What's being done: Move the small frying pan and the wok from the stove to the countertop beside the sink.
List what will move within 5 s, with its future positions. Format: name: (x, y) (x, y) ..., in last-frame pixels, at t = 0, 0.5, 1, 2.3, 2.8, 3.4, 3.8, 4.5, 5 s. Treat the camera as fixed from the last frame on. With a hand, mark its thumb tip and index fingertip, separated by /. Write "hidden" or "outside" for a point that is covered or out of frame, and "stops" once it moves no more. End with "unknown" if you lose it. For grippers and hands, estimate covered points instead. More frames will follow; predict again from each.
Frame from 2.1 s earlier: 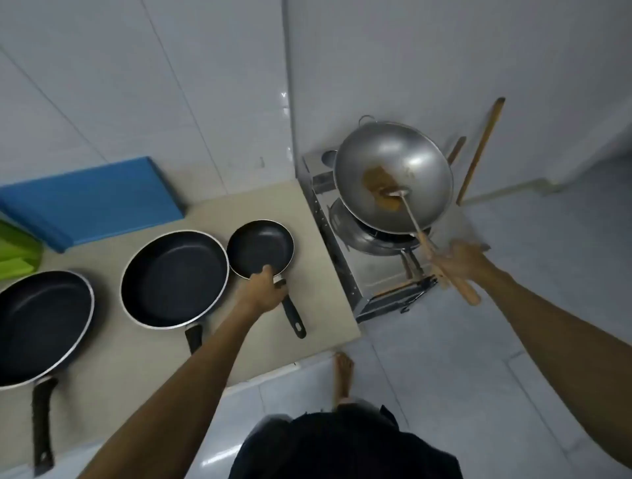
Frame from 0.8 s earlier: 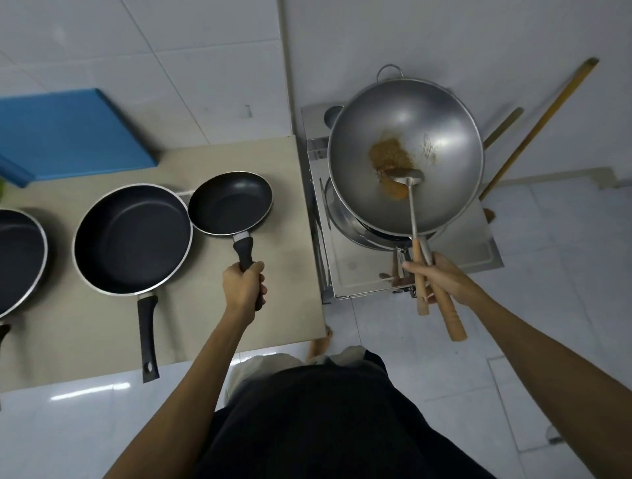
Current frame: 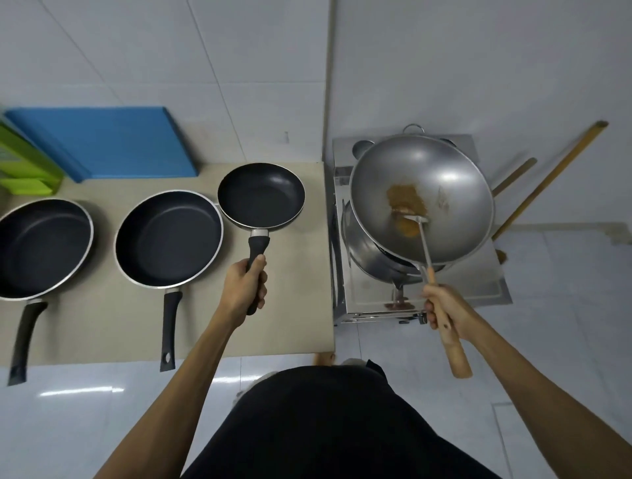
small black frying pan: (261, 198) (158, 211) outside outside outside outside outside outside outside
steel wok with wooden handle: (422, 201) (348, 200) (112, 208) outside outside outside outside outside outside
metal spatula with wooden handle: (428, 262) (366, 271) (137, 287) outside outside outside outside outside outside
left hand: (263, 257)/(266, 268) (161, 288)/(167, 310) outside outside outside outside outside outside outside
right hand: (424, 296)/(427, 302) (361, 313)/(370, 323) (139, 341)/(139, 346) outside outside outside outside outside outside

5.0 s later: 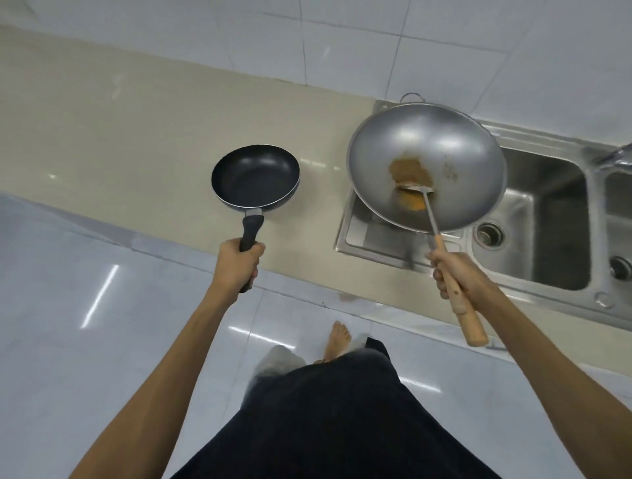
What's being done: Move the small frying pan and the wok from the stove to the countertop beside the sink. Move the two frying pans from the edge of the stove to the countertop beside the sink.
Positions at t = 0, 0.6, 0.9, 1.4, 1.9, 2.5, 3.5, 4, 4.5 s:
small black frying pan: (256, 178) (230, 118) (233, 108) (235, 111) (238, 113) (229, 106) hidden hidden hidden
metal spatula with wooden handle: (436, 233) (407, 229) (400, 230) (395, 233) (395, 238) (392, 232) (392, 232) hidden hidden
left hand: (258, 247)/(255, 256) (231, 178)/(224, 185) (230, 166)/(221, 174) (229, 171)/(225, 178) (228, 178)/(226, 176) (253, 147)/(250, 134) outside outside outside
right hand: (426, 257)/(429, 266) (392, 251)/(396, 265) (384, 246)/(393, 258) (379, 255)/(390, 259) (374, 262)/(391, 264) (406, 256)/(427, 264) outside outside outside

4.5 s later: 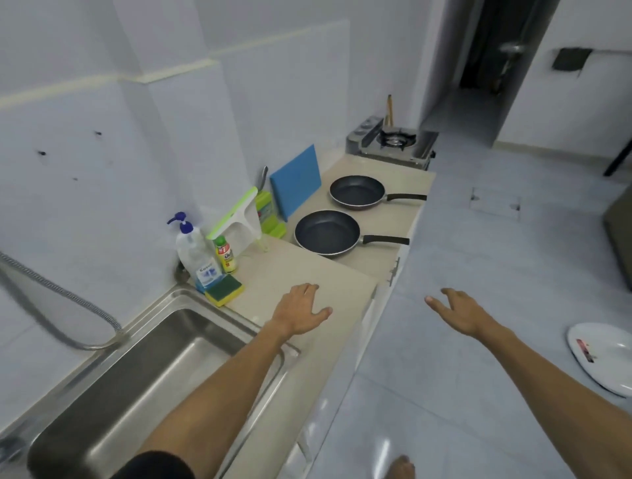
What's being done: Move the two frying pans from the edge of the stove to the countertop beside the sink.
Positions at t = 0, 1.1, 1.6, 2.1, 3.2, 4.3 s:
large black frying pan: (328, 233) (328, 233) (328, 233) (328, 233) (328, 235) (290, 328)
large black frying pan: (357, 192) (357, 192) (357, 192) (359, 191) (356, 192) (285, 229)
left hand: (330, 307)/(314, 285) (410, 219)/(386, 219) (395, 215)/(372, 220) (391, 225)/(376, 236) (388, 234)/(386, 236) (404, 324)/(407, 328)
right hand: (428, 297)/(444, 291) (463, 204)/(469, 202) (429, 190)/(430, 183) (409, 192)/(407, 187) (406, 195)/(410, 192) (376, 220)/(380, 216)

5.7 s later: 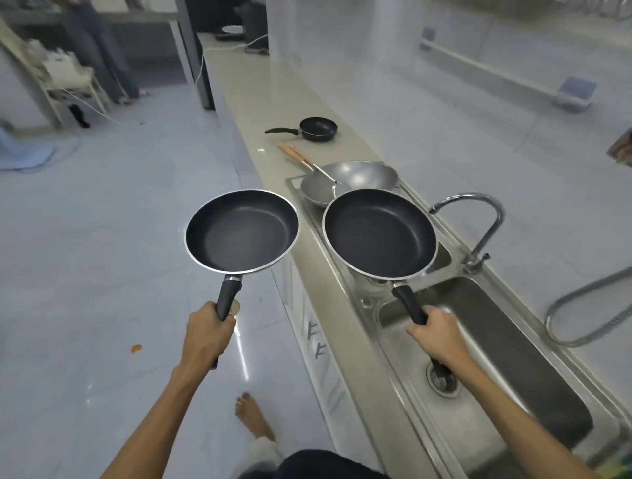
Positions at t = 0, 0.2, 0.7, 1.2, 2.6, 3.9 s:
large black frying pan: (242, 232) (209, 201) (158, 140) (157, 111) (188, 61) (256, 62)
large black frying pan: (380, 235) (339, 193) (273, 142) (246, 106) (243, 82) (281, 87)
left hand: (229, 315)/(224, 323) (193, 278)/(190, 282) (143, 207)/(141, 209) (143, 160)/(141, 162) (167, 88)/(165, 90) (231, 77)/(230, 79)
right hand: (411, 330)/(421, 333) (366, 275)/(370, 277) (289, 206)/(294, 208) (260, 157)/(261, 157) (230, 113)/(230, 113) (253, 105)/(253, 105)

